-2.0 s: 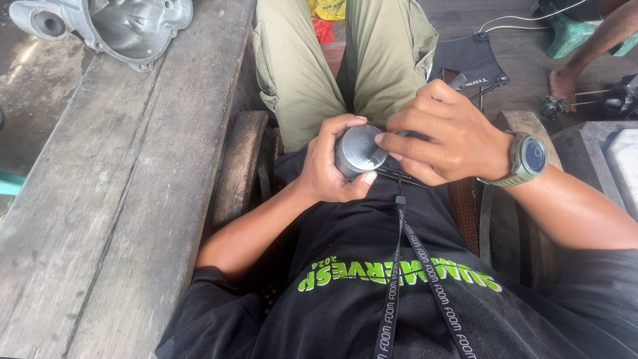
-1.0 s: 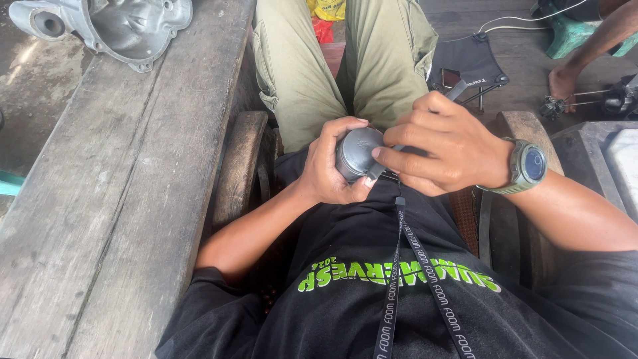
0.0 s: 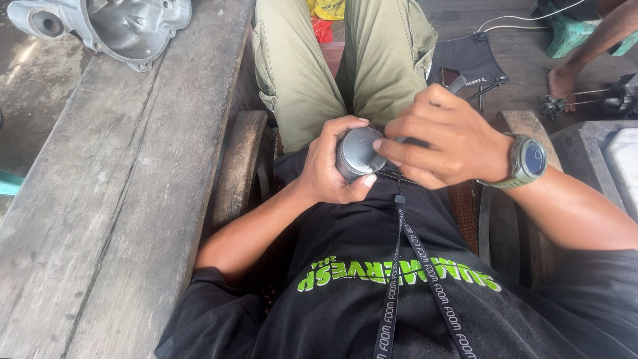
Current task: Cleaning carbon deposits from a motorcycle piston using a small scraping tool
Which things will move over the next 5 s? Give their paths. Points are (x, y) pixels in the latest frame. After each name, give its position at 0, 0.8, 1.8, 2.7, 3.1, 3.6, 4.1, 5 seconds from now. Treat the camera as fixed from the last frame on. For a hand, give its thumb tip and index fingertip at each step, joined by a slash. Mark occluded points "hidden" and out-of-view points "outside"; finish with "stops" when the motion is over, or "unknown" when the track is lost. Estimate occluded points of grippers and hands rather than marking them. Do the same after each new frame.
left hand: (370, 177)/(361, 123) (379, 171)/(355, 121) stops

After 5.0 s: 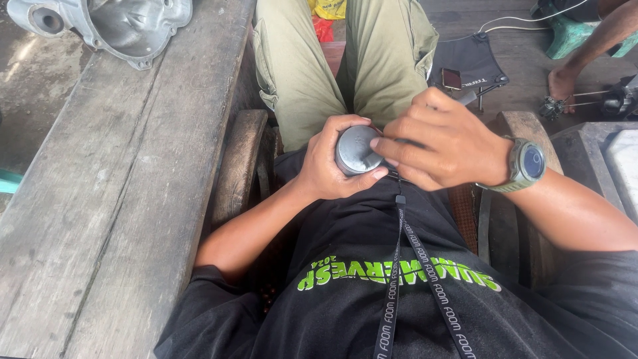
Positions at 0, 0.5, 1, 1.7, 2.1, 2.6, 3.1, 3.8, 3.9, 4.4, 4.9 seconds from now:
right hand: (391, 151)/(375, 151) (393, 154)/(374, 155) (394, 158)/(374, 159) (395, 141)/(380, 138) (396, 139)/(380, 139) (394, 142)/(380, 139) (395, 146)/(377, 145) (394, 147)/(378, 148) (396, 143)/(377, 143) (394, 149)/(375, 149) (393, 154)/(373, 156)

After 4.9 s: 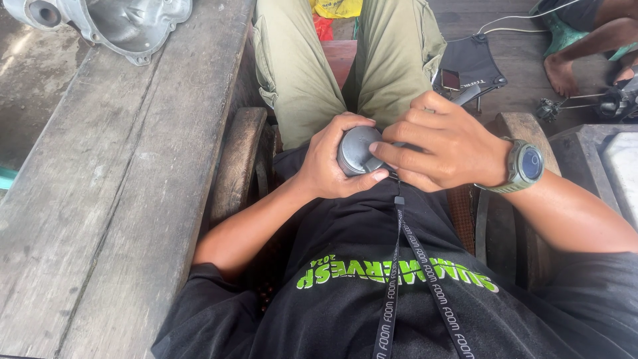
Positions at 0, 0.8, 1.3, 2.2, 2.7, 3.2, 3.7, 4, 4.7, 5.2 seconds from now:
flat gray metal scraper blade: (413, 134) (413, 122) (413, 130) (413, 130) (412, 132) (413, 134) (415, 125) (416, 127) (413, 119) (414, 121)
left hand: (384, 171)/(370, 122) (384, 171)/(371, 122) (385, 174)/(371, 124) (384, 172)/(371, 123) (384, 172)/(371, 124) (387, 169)/(373, 118) (381, 162)/(366, 110) stops
right hand: (394, 153)/(374, 155) (393, 144)/(377, 144) (391, 152)/(375, 151) (393, 151)/(377, 150) (392, 153)/(377, 154) (395, 154)/(373, 155) (395, 148)/(375, 150) (396, 148)/(376, 151) (397, 137)/(377, 140) (393, 142)/(376, 145)

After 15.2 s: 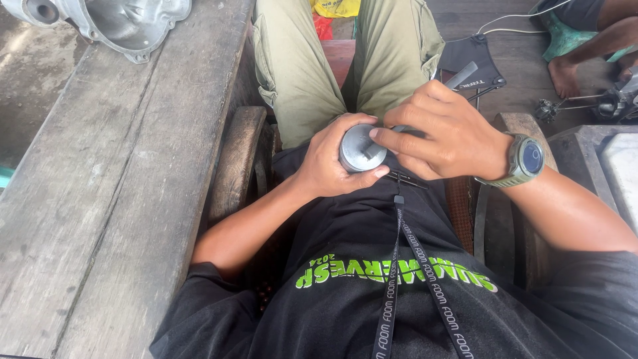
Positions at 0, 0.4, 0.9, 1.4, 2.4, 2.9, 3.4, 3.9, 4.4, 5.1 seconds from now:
flat gray metal scraper blade: (414, 114) (414, 120) (414, 119) (414, 119) (414, 121) (414, 124) (413, 127) (412, 130) (411, 131) (412, 123)
right hand: (396, 137)/(377, 139) (392, 148)/(373, 149) (391, 145)/(375, 145) (391, 146)/(374, 146) (389, 149)/(373, 148) (389, 154)/(371, 153) (385, 161)/(368, 157) (384, 160)/(369, 159) (384, 161)/(369, 160) (388, 150)/(372, 149)

